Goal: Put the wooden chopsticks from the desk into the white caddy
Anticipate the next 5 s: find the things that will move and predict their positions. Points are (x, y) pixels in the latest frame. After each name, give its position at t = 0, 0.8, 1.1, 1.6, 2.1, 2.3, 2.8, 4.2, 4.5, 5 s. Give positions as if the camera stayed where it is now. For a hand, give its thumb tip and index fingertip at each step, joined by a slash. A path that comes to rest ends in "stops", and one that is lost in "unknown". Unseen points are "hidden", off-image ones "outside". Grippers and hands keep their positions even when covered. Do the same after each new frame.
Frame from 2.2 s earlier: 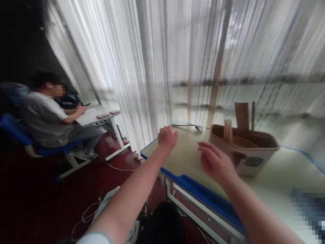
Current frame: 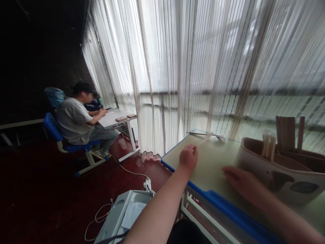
wrapped pair of light wooden chopsticks: (202, 142) (213, 148) (216, 153) (219, 153) (220, 158) (214, 157) (203, 156) (222, 148) (246, 153) (261, 156)
left hand: (196, 148)/(197, 148) (199, 152)/(199, 148) (201, 156)/(200, 148) (193, 155)/(199, 149) (196, 158)/(200, 153) (189, 152)/(190, 147) (185, 143)/(182, 141) (194, 146)/(192, 144) (225, 158)/(223, 149) (248, 168)/(248, 164)
right hand: (226, 174)/(222, 171) (222, 167)/(218, 162) (224, 166)/(219, 155) (225, 162)/(225, 151) (234, 160)/(233, 151) (233, 159)/(228, 157) (220, 167)/(214, 165) (266, 158)/(265, 153) (291, 155)/(286, 148) (276, 156)/(269, 148)

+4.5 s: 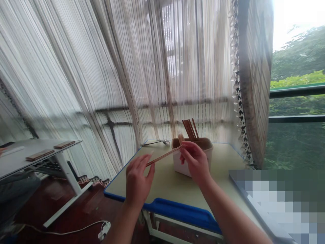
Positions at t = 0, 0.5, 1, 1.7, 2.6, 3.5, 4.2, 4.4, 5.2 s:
wrapped pair of light wooden chopsticks: (166, 155) (174, 154) (217, 136) (186, 141) (184, 143) stops
left hand: (155, 165)/(152, 157) (169, 167)/(170, 163) (179, 147)/(173, 141) (183, 143)/(184, 143) (182, 145)/(182, 140) (182, 147)/(182, 142) (182, 146)/(183, 142) (183, 146)/(183, 141) (183, 146)/(177, 139)
right hand: (183, 149)/(182, 144) (177, 152)/(176, 147) (216, 137)/(216, 134) (188, 145)/(187, 144) (188, 146)/(187, 141) (187, 147)/(186, 144) stops

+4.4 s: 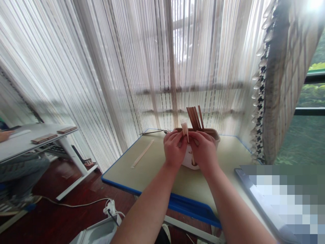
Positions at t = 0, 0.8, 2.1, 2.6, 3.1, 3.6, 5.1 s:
wrapped pair of light wooden chopsticks: (143, 154) (143, 154) (159, 133) (173, 145) (176, 146) (183, 139) (226, 107)
left hand: (185, 137)/(185, 132) (185, 137)/(179, 128) (154, 147)/(155, 146) (169, 156)/(170, 155) (173, 159)/(173, 158) (175, 160)/(174, 162) (176, 128)/(179, 123)
right hand: (191, 137)/(189, 133) (191, 139)/(186, 134) (173, 153)/(170, 146) (175, 150)/(176, 147) (174, 149)/(179, 146) (177, 147)/(176, 142) (205, 119)/(205, 117)

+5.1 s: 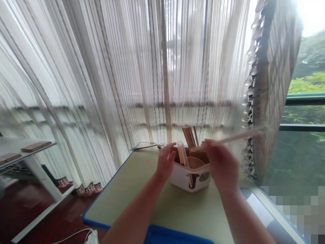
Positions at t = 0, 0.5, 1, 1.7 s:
wrapped pair of light wooden chopsticks: (229, 140) (172, 128) (172, 138) (171, 143)
left hand: (174, 151)/(176, 145) (171, 150)/(169, 142) (176, 150)/(177, 148) (174, 150)/(176, 148)
right hand: (205, 146)/(204, 143) (168, 135)/(169, 136) (164, 128)/(165, 129) (165, 131)/(163, 132)

